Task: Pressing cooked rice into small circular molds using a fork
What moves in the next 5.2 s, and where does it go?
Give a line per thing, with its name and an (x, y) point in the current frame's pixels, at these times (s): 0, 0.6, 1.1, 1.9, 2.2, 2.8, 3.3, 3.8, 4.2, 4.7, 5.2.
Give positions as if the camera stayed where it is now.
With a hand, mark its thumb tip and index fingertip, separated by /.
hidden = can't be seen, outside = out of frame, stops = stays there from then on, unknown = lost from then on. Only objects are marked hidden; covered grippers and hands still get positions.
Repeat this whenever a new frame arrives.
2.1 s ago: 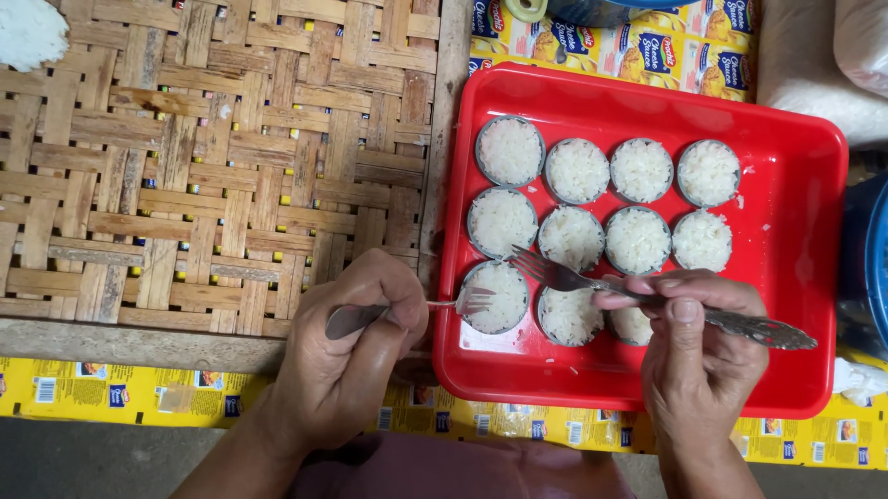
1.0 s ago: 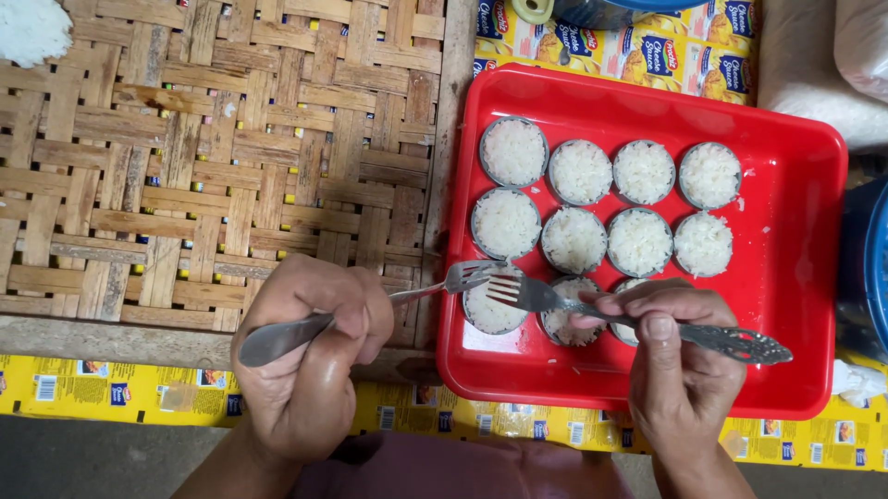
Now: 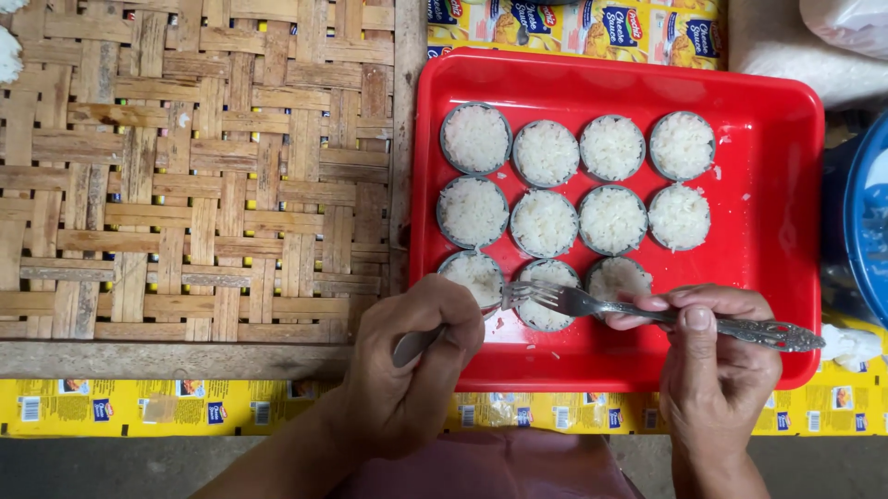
plain-handled metal fork: (469, 319) (471, 327) (466, 319) (476, 332) (514, 335) (516, 332) (509, 330) (513, 337) (613, 322) (619, 314) (611, 311)
metal fork with ornate handle: (673, 317) (670, 320) (672, 328) (741, 315) (727, 307) (715, 370) (733, 399) (760, 389) (780, 357) (790, 349) (767, 350)
left hand: (455, 340)/(469, 345) (455, 358)/(466, 368) (453, 342)/(467, 349) (461, 357)/(476, 365) (501, 360)/(516, 370) (500, 364)/(521, 369) (495, 358)/(511, 364) (500, 367)/(517, 377) (600, 356)/(628, 359) (601, 348)/(632, 338) (594, 339)/(621, 337)
right hand: (693, 311)/(683, 301) (692, 314)/(687, 302) (691, 316)/(678, 309) (767, 305)/(762, 296) (750, 297)/(742, 290) (705, 364)/(705, 355) (745, 399)/(730, 392) (814, 390)/(812, 383) (824, 354)/(819, 350) (828, 344)/(824, 340) (797, 342)/(798, 339)

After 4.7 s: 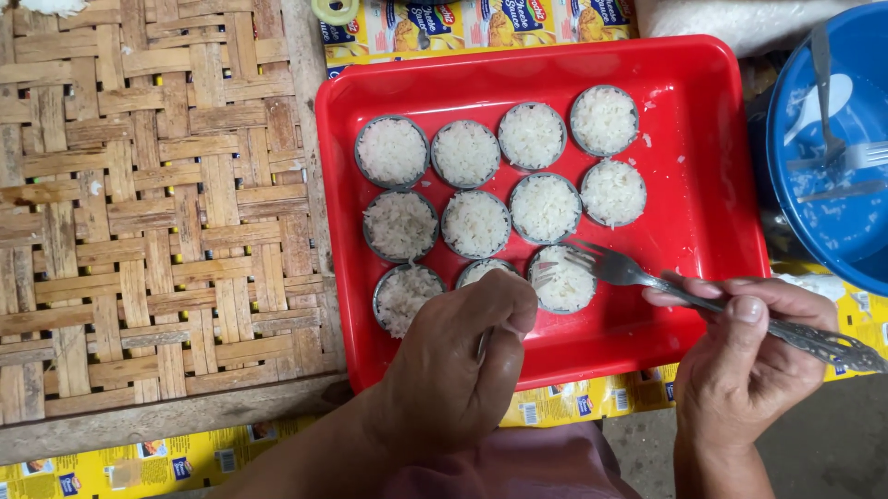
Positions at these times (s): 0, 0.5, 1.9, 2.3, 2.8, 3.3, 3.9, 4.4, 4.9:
plain-handled metal fork: (513, 305) (504, 303) (496, 307) (502, 314) (496, 325) (511, 328) (535, 323) (528, 319) (526, 315)
metal fork with ornate handle: (719, 308) (699, 311) (678, 325) (723, 330) (725, 333) (745, 301) (760, 290) (748, 343) (731, 385)
left hand: (504, 341)/(524, 329) (494, 334)/(512, 329) (493, 338)/(508, 338) (499, 353)/(515, 347) (499, 358)/(517, 354) (513, 360)/(531, 356) (519, 368)/(540, 362) (519, 352)/(534, 349) (515, 349)/(531, 349)
right hand: (751, 298)/(750, 293) (724, 299)/(726, 296) (689, 309)/(688, 303) (772, 318)/(768, 313) (739, 316)/(735, 318) (766, 290)/(769, 284) (787, 270)/(791, 262) (749, 330)/(741, 335) (732, 374)/(729, 378)

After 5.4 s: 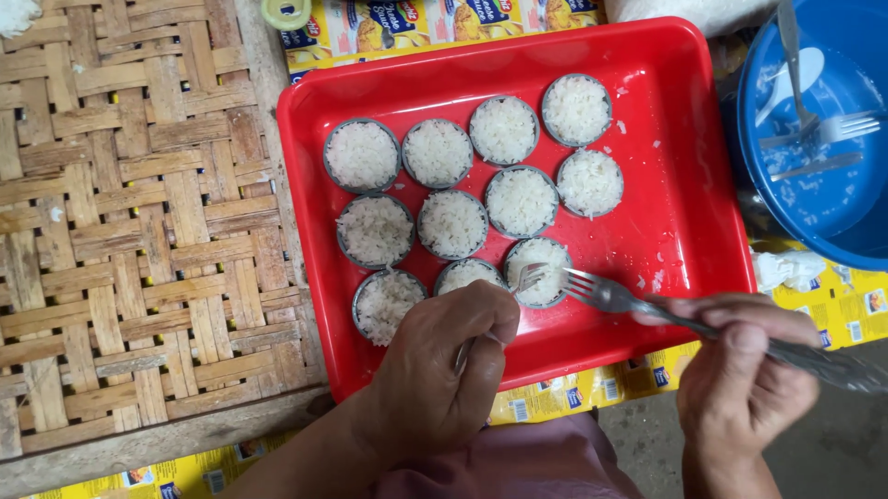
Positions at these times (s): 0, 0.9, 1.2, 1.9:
plain-handled metal fork: (498, 310) (482, 304) (515, 346) (703, 240)
metal fork with ornate handle: (715, 333) (706, 319) (610, 358) (687, 248)
left hand: (487, 348)/(504, 345) (468, 326)/(490, 322) (517, 400)/(535, 399) (364, 272)/(361, 255)
right hand: (745, 325)/(741, 324) (720, 309)/(702, 308) (575, 376)/(556, 318) (691, 256)/(663, 216)

